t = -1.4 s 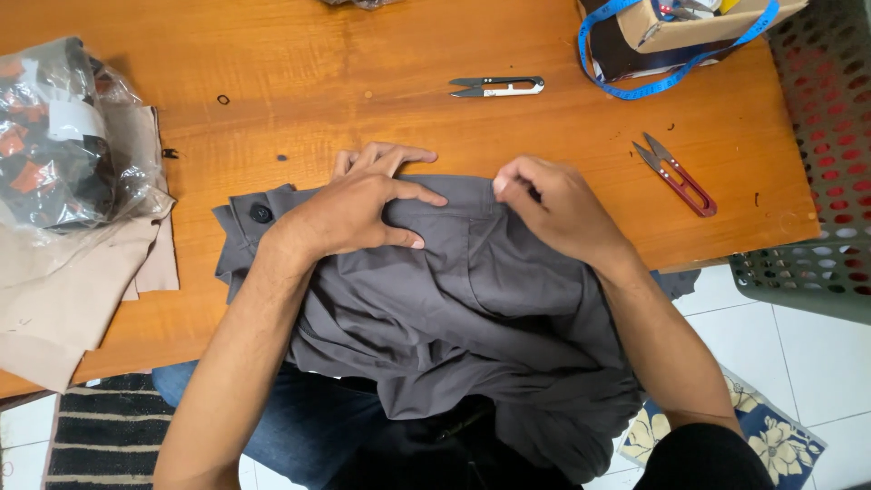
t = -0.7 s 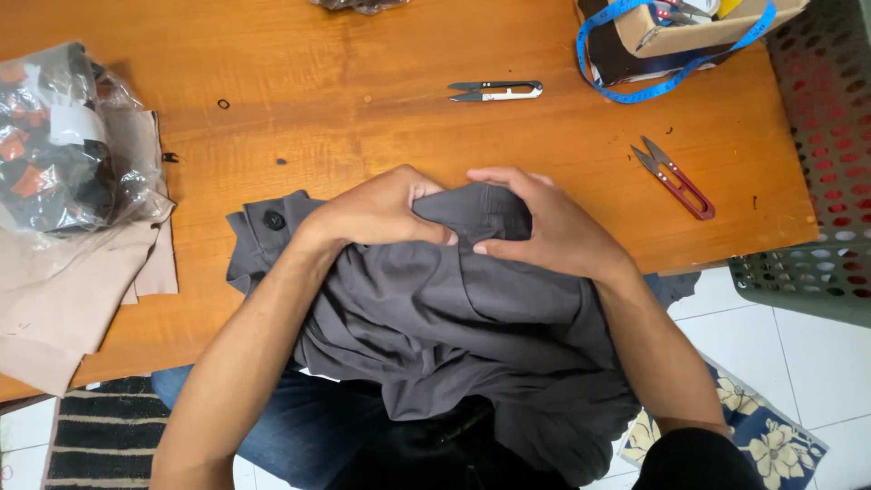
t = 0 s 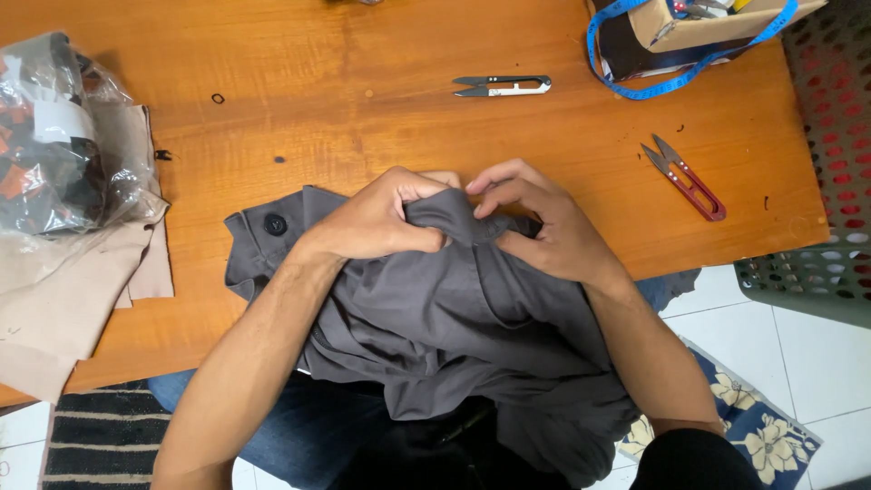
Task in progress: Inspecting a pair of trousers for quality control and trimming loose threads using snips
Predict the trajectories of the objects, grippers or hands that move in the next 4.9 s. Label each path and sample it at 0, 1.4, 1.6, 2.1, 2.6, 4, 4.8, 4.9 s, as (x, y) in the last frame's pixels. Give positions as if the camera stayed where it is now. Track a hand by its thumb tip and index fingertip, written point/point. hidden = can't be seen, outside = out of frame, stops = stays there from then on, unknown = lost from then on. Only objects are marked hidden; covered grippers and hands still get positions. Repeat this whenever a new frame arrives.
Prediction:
gray trousers: (449, 320) (447, 307) (439, 307) (430, 298) (430, 291) (422, 287) stops
black and silver thread snips: (504, 86) (504, 86) (504, 86) (499, 84) (502, 86) (489, 167) (479, 172) (479, 172)
left hand: (446, 243)/(450, 240) (441, 191)/(437, 158) (439, 202)/(434, 176) (442, 184)/(437, 180) (442, 196)/(434, 191) (443, 194)/(444, 188) stops
right hand: (495, 234)/(477, 213) (468, 197)/(499, 178) (447, 183)/(482, 173) (502, 107)/(507, 77) (510, 102)/(495, 92) (474, 188)/(458, 160) stops

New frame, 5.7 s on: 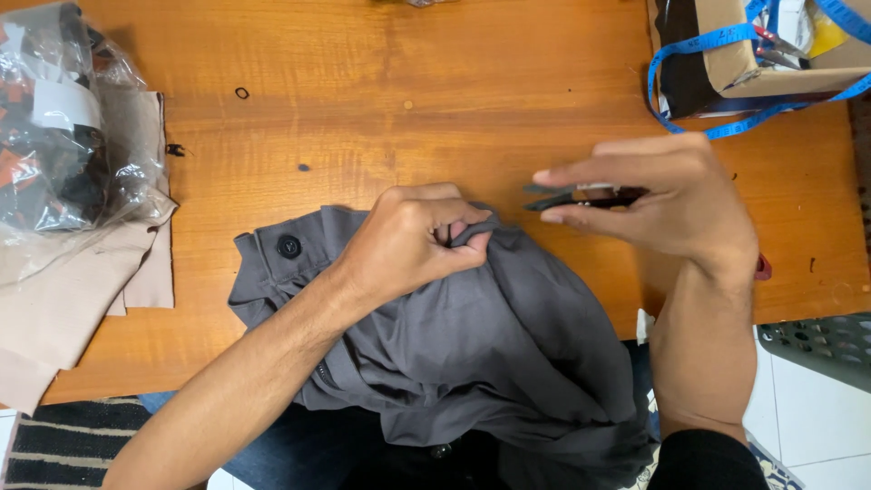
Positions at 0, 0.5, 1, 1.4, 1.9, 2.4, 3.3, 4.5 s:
gray trousers: (456, 340) (464, 346) (474, 368) (485, 406) (527, 464) (489, 401) (499, 449) outside
black and silver thread snips: (582, 196) (572, 138) (585, 115) (599, 128) stops
left hand: (487, 236)/(489, 219) (427, 154)/(432, 187) (452, 231)/(440, 221) (444, 235)/(453, 226) (455, 299)/(466, 293) (427, 297)/(414, 294) (415, 285)/(430, 250) (22, 467)/(19, 468)
right hand: (546, 217)/(542, 180) (549, 149)/(562, 142) (577, 125)/(575, 95) (503, 246)/(461, 254) (550, 324)/(516, 349) (551, 210)/(524, 233) (545, 188)/(567, 229) outside/(638, 475)

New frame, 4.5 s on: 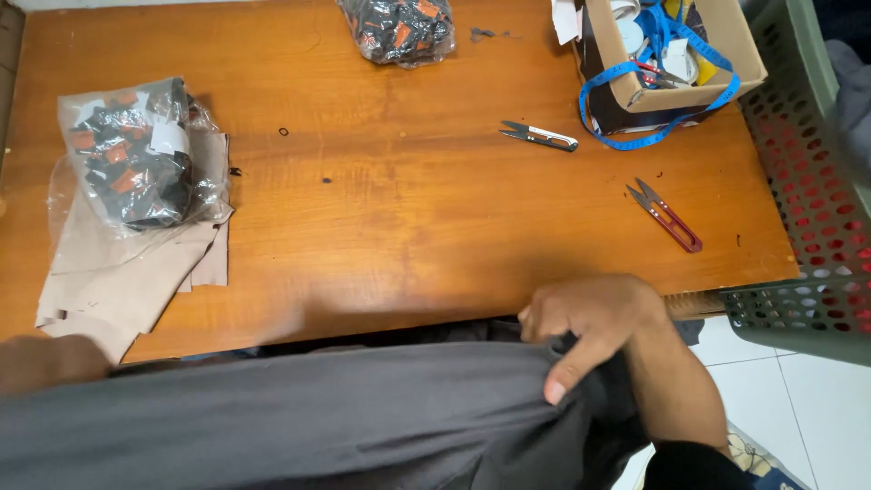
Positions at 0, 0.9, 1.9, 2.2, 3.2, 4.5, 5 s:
gray trousers: (395, 415) (416, 258) (416, 242) (419, 252) (443, 287) (411, 290) (403, 289)
left hand: (118, 378)/(113, 383) (399, 147)/(400, 113) (388, 121)/(375, 96) (429, 165)/(422, 157) (356, 181)/(365, 186) (322, 211)/(319, 235) (333, 227)/(327, 242)
right hand: (555, 400)/(571, 360) (485, 182)/(459, 150) (489, 122)/(499, 142) (473, 144)/(481, 174) (582, 212)/(584, 236) (421, 182)/(410, 170) (425, 192)/(399, 166)

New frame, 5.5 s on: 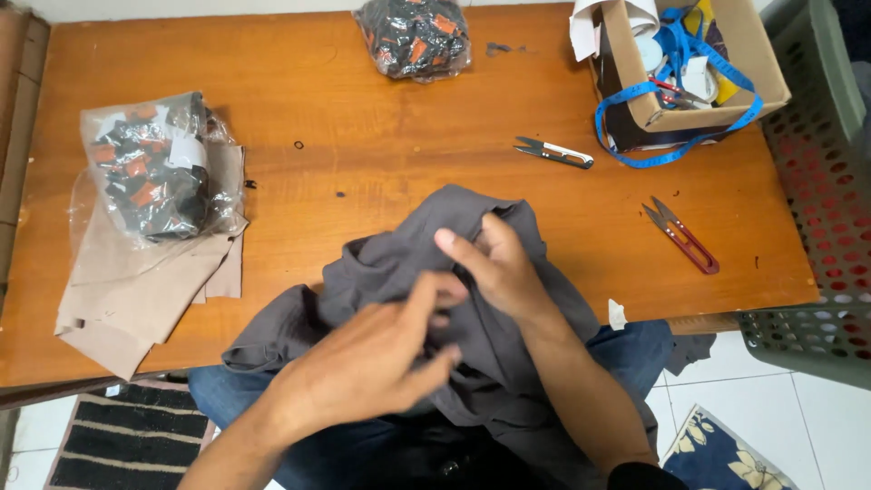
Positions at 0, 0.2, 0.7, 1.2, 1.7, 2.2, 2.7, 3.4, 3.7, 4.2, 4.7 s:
gray trousers: (449, 316) (458, 332) (445, 325) (434, 316) (401, 379) (409, 305) (423, 316) (441, 290) (441, 285) (453, 288) (457, 301)
left hand: (442, 348)/(449, 292) (403, 282)/(406, 270) (485, 220)/(483, 204) (373, 123)/(321, 167) unknown
right hand: (448, 234)/(444, 234) (477, 212)/(447, 244) (529, 179)/(469, 197) (362, 372)/(350, 336) (583, 298)/(618, 299) (501, 202)/(519, 230) (490, 214)/(481, 225) (550, 192)/(524, 193) (524, 160)/(504, 181) (533, 154)/(520, 177) (588, 183)/(563, 170)

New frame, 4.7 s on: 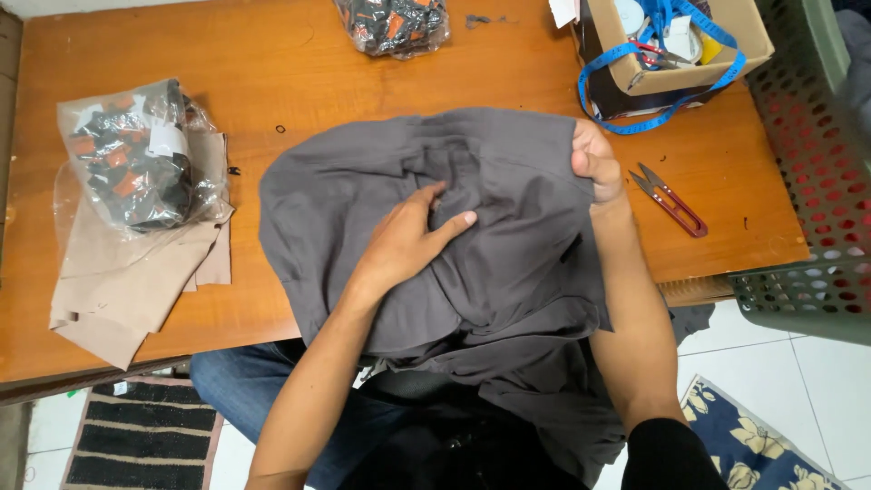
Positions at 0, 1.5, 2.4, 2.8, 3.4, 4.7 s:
gray trousers: (442, 272) (445, 277) (437, 296) (430, 298) (437, 292) (409, 275)
left hand: (467, 215)/(440, 185) (463, 195)/(465, 117) (393, 237)/(363, 217) (407, 245)/(388, 155) (447, 205)/(445, 213) (503, 307)/(449, 251)
right hand: (565, 144)/(541, 134) (472, 176)/(468, 144) (510, 183)/(489, 202) (487, 201)/(472, 216) (487, 194)/(493, 228) (465, 245)/(453, 233)

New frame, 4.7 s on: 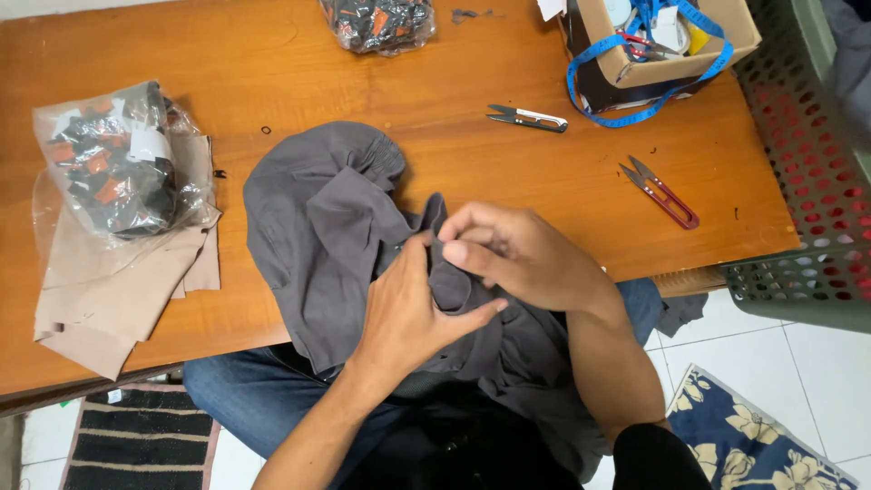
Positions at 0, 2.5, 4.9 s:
gray trousers: (401, 279) (421, 255) (411, 185)
left hand: (497, 308)/(441, 253) (326, 12)/outside unknown
right hand: (457, 247)/(444, 236) (415, 361)/(444, 318) (676, 65)/(677, 43)

